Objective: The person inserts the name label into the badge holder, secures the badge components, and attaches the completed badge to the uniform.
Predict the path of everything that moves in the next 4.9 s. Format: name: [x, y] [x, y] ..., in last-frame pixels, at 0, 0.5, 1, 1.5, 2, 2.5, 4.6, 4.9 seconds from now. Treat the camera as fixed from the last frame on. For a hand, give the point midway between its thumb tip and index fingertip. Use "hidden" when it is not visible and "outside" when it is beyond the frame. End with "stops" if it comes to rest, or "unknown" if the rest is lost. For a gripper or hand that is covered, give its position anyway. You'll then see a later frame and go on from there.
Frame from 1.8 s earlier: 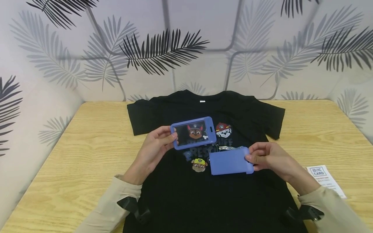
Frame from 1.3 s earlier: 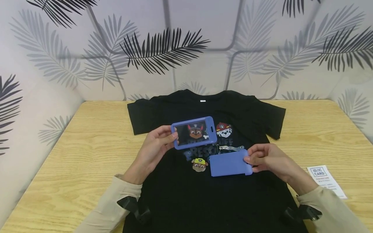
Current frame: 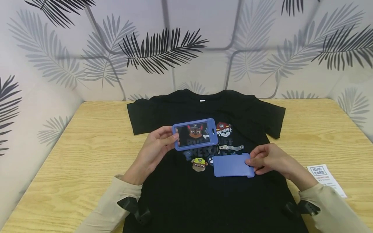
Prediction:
white printed ID card: [326, 181] [326, 181] [326, 181] [326, 181] [326, 181] [326, 181] hidden [315, 145]

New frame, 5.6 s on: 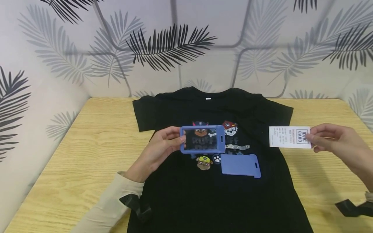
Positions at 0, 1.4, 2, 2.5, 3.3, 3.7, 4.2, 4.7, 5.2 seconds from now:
blue badge holder frame with clear window: [203, 139] [209, 140] [210, 141] [211, 141] [216, 143] [218, 144] [218, 144] [216, 142] [210, 134]
white printed ID card: [290, 137] [257, 137] [246, 141] [244, 141] [228, 144] [219, 145] [216, 145] [215, 143] [209, 135]
left hand: [187, 134] [192, 135] [193, 135] [194, 135] [199, 137] [201, 138] [201, 138] [198, 135] [193, 130]
right hand: [297, 134] [266, 136] [256, 139] [255, 138] [240, 140] [232, 141] [229, 141] [239, 132] [250, 158]

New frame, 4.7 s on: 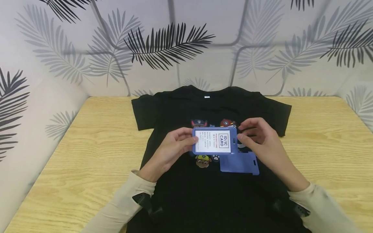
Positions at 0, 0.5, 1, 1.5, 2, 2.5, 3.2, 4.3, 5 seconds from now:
blue badge holder frame with clear window: [214, 140] [209, 132] [209, 134] [209, 135] [209, 135] [210, 136] [210, 137] stops
solid blue badge cover plate: [239, 162] [239, 162] [239, 162] [239, 161] [247, 140] [251, 134] [247, 138] [245, 139] [243, 141]
white printed ID card: [213, 141] [206, 133] [207, 135] [207, 135] [207, 136] [207, 137] [208, 138] stops
right hand: [237, 130] [248, 156] [247, 158] [249, 153] [258, 136] [266, 131] [261, 133] [259, 134] [258, 136]

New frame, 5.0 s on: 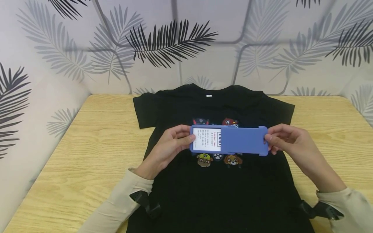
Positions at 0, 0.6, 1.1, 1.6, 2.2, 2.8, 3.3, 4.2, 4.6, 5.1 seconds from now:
blue badge holder frame with clear window: [213, 139] [214, 140] [215, 141] [216, 143] [217, 143] [217, 144] stops
solid blue badge cover plate: [245, 140] [244, 142] [244, 142] [244, 143] [244, 143] [243, 144] [241, 144] [240, 146] stops
left hand: [195, 132] [196, 134] [197, 135] [197, 137] [197, 138] [197, 138] [198, 138] stops

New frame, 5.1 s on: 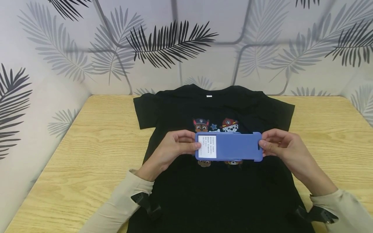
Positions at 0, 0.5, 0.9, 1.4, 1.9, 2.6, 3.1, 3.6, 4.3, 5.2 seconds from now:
blue badge holder frame with clear window: [219, 146] [219, 147] [220, 148] [221, 149] [222, 150] [221, 151] [223, 151] [222, 152] [224, 153] [224, 155]
solid blue badge cover plate: [239, 147] [237, 148] [236, 149] [235, 150] [234, 150] [232, 152] [231, 153] [231, 153] [230, 154] [228, 156]
white printed ID card: [212, 146] [211, 148] [209, 148] [208, 150] [207, 150] stops
left hand: [199, 141] [200, 141] [200, 142] [201, 143] [202, 145] [202, 145] [203, 145] [203, 145] [204, 147] [205, 149]
right hand: [255, 140] [253, 141] [251, 142] [250, 143] [250, 144] [249, 145] [247, 146] [248, 147] [246, 147] [245, 149]

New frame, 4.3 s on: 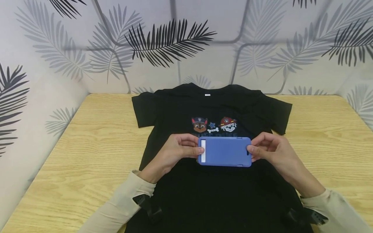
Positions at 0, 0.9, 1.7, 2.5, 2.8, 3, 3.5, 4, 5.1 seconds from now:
blue badge holder frame with clear window: [222, 151] [223, 154] [223, 155] [222, 158] [222, 157] [219, 156] [204, 133] [206, 137] [209, 137]
solid blue badge cover plate: [228, 152] [226, 154] [224, 155] [223, 158] [222, 157] [220, 156] [204, 134] [207, 137] [210, 137]
left hand: [202, 145] [203, 147] [203, 148] [201, 152] [200, 150] [199, 148] [184, 131] [187, 132] [190, 133]
right hand: [244, 145] [243, 147] [242, 149] [239, 152] [238, 152] [238, 151] [239, 146] [233, 138] [227, 145]

